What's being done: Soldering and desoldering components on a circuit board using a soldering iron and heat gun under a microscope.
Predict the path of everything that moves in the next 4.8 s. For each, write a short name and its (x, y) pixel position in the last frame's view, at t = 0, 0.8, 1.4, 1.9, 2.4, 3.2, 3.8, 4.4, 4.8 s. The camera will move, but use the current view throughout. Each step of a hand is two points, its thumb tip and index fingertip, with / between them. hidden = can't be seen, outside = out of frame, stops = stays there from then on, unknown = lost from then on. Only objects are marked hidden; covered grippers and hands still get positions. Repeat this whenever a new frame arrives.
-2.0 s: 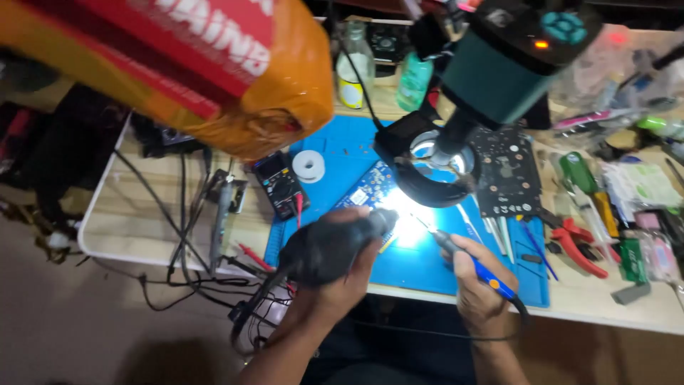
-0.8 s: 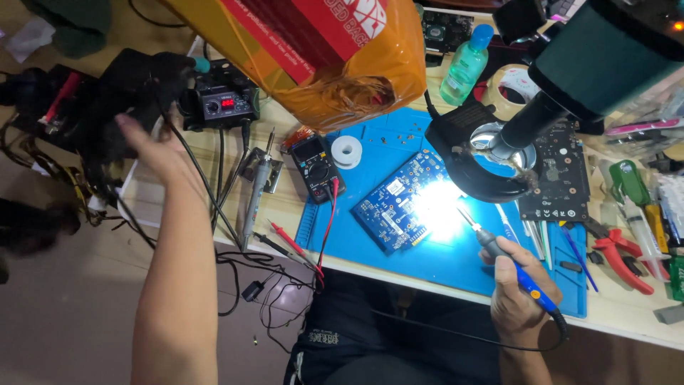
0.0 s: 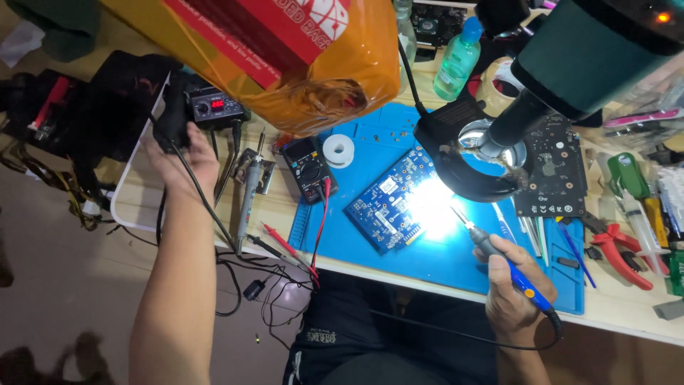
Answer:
left hand: (136, 140)/(186, 124) (122, 142)/(138, 122) (236, 123)/(237, 103) (246, 130)/(241, 116) (244, 129)/(238, 96) (239, 133)/(238, 97) (244, 131)/(238, 96) stops

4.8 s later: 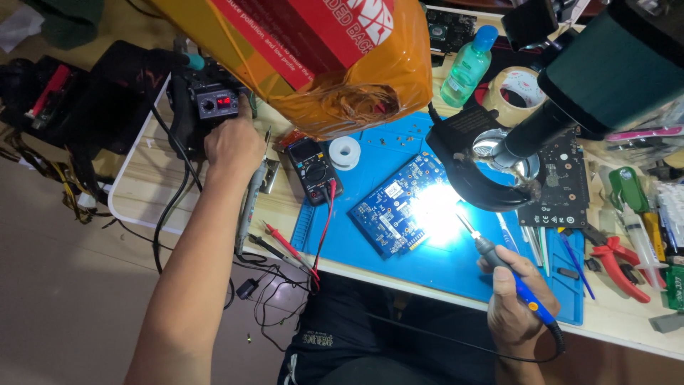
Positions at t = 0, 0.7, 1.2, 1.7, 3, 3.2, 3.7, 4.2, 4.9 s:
left hand: (253, 129)/(241, 92) (255, 127)/(241, 92) (255, 129)/(241, 93) (254, 132)/(241, 93) (256, 130)/(241, 92) (254, 127)/(241, 93) (252, 131)/(240, 91) (255, 129)/(241, 94) (255, 130)/(249, 117)

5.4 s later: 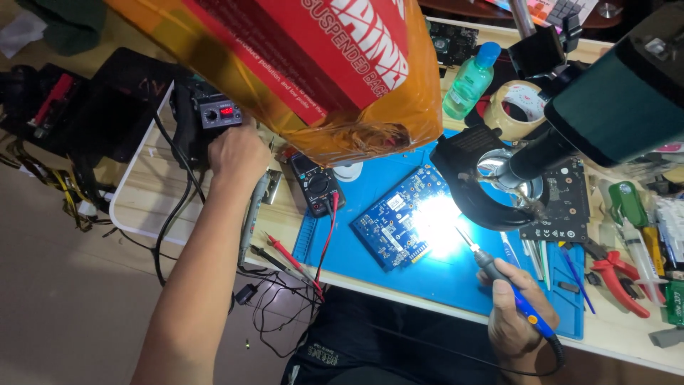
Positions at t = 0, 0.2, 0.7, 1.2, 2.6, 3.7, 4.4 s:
black hot air gun: (184, 117) (184, 117) (184, 117) (184, 117) (184, 117) (159, 100) (168, 325)
blue-handled soldering iron: (508, 289) (509, 288) (509, 289) (510, 288) (512, 287) (510, 292) (406, 375)
left hand: (255, 141)/(252, 131) (258, 138)/(244, 101) (258, 140)/(244, 102) (252, 140)/(243, 102) (257, 136)/(238, 102) (170, 122)/(168, 125) (154, 303)/(147, 288)
right hand: (498, 280)/(502, 261) (500, 279)/(503, 261) (501, 280)/(503, 261) (501, 279)/(504, 260) (502, 279)/(506, 260) (502, 284)/(502, 265) outside/(379, 356)

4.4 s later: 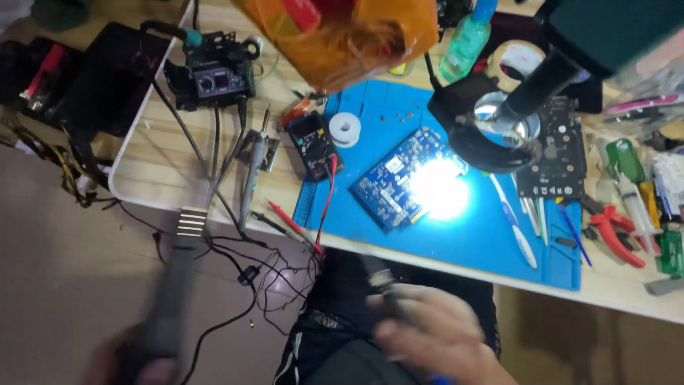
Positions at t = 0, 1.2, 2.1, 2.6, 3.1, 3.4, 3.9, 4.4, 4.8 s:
black hot air gun: (171, 297) (367, 314) (368, 226) (382, 212) (391, 197) (395, 193) (401, 184) (409, 180) (408, 178)
blue-handled soldering iron: (404, 315) (363, 329) (502, 239) (500, 241) stops
left hand: (156, 274)/(149, 260) (352, 350)/(340, 297) (394, 238)/(373, 203) (414, 213)/(403, 178) (421, 205)/(411, 170) (429, 202)/(421, 169) (431, 197)/(418, 166) (437, 194)/(422, 166) (438, 194)/(425, 170)
right hand: (385, 329)/(378, 299) (361, 363)/(346, 340) (495, 232)/(485, 217) (492, 230)/(487, 217) (487, 228)/(483, 213) (486, 227)/(482, 212) (488, 226)/(482, 212) (488, 226)/(482, 212) (481, 227)/(479, 223)

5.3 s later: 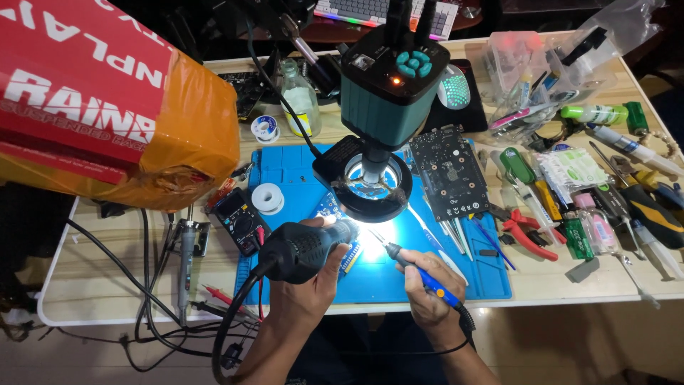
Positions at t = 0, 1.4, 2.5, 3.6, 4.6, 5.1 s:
black hot air gun: (306, 248) (297, 252) (291, 260) (281, 260) stops
left hand: (345, 251)/(331, 232) (342, 248)/(322, 224) (342, 250)/(318, 232) (331, 251)/(312, 232) stops
right hand: (404, 265)/(401, 271) (411, 262)/(404, 253) stops

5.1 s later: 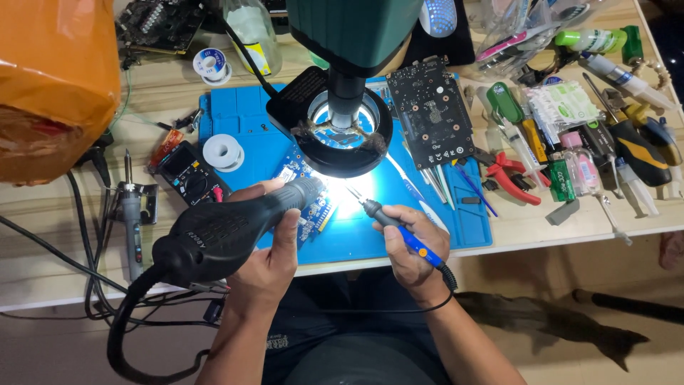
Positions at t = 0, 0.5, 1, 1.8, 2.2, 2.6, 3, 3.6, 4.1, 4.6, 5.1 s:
black hot air gun: (237, 225) (239, 225) (238, 228) (243, 232) (246, 228) (255, 224) (255, 223) (256, 220) (250, 219) stops
left hand: (296, 209)/(265, 188) (295, 210)/(266, 188) (296, 210)/(267, 189) (299, 214)/(276, 192) (298, 217)/(274, 190) (307, 215)/(280, 192) (308, 213)/(286, 197) (308, 213)/(288, 192) (303, 210)/(279, 185) stops

